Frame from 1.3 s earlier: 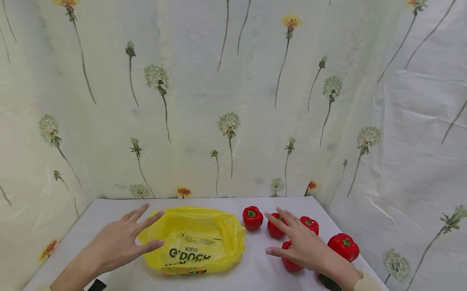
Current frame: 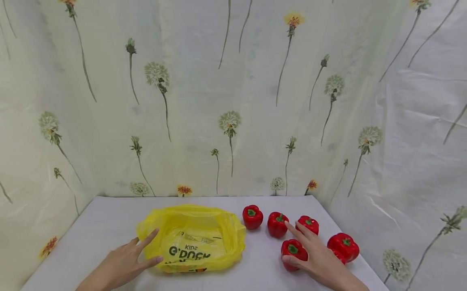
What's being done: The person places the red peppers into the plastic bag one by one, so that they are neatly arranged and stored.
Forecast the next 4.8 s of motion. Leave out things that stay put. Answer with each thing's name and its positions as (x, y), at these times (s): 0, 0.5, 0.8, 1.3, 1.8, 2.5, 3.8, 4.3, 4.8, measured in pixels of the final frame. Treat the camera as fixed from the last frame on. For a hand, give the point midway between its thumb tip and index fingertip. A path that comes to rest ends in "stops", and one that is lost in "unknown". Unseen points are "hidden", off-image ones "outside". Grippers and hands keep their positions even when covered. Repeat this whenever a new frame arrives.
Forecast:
yellow plastic bag: (191, 238) (191, 238) (191, 238) (193, 237) (198, 244) (205, 252) stops
red bell pepper: (294, 255) (294, 255) (294, 255) (294, 255) (294, 254) (293, 254) (288, 251) (286, 249) (286, 248)
left hand: (172, 240) (174, 231) (174, 230) (170, 235) (171, 242) (176, 249) (175, 247) stops
right hand: (291, 238) (298, 237) (298, 238) (298, 242) (295, 248) (297, 246) (294, 250) (294, 245) (294, 244)

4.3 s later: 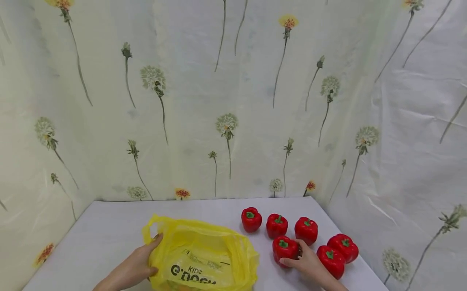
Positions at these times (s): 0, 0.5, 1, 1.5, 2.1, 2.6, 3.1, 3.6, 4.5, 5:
red bell pepper: (285, 251) (286, 250) (286, 251) (285, 252) (284, 253) (284, 254) (284, 254) (285, 253) (277, 242) (257, 238)
left hand: (171, 250) (172, 249) (173, 247) (174, 250) (171, 252) (174, 250) (174, 250) (174, 252) (178, 255) (179, 256)
right hand: (293, 247) (293, 246) (296, 247) (294, 247) (294, 247) (294, 248) (294, 249) (295, 246) (285, 236) (265, 231)

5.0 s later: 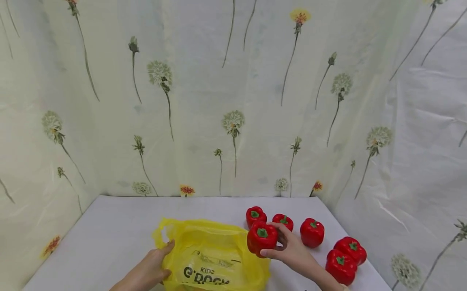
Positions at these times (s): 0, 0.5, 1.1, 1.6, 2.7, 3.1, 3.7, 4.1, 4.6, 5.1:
red bell pepper: (262, 239) (236, 233) (219, 229) (205, 233) (199, 242) (197, 243) (196, 245) stops
left hand: (183, 254) (185, 253) (188, 256) (190, 258) stops
right hand: (270, 232) (246, 228) (229, 224) (216, 229) (210, 236) (208, 237) (207, 238) (205, 239) (206, 240) (209, 236)

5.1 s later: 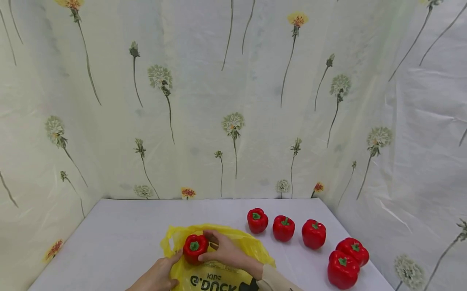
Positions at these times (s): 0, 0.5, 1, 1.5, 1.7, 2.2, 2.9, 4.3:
left hand: (193, 263) (189, 257) (185, 253) (183, 254) (182, 255) (183, 255) (185, 257) (186, 258)
right hand: (211, 238) (213, 238) (215, 238) (214, 241) (214, 242) (219, 243) (234, 237) (270, 212)

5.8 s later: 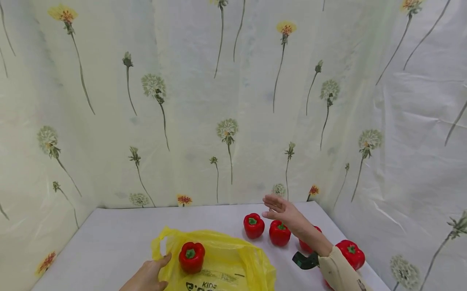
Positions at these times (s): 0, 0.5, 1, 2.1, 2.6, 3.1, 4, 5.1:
right hand: (271, 202) (263, 212) (264, 215) (261, 218) (259, 220) stops

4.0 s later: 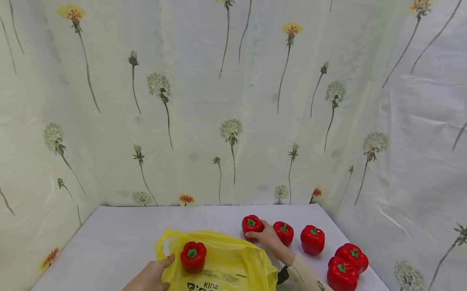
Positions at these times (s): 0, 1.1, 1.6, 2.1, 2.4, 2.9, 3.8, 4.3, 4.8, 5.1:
red bell pepper: (252, 227) (253, 228) (256, 224) (257, 221) (257, 220) (251, 220) (239, 224) (229, 234) (225, 243) (222, 246)
right hand: (261, 224) (262, 225) (264, 221) (265, 219) (265, 216) (260, 216) (248, 220) (239, 230) (234, 238) (231, 240)

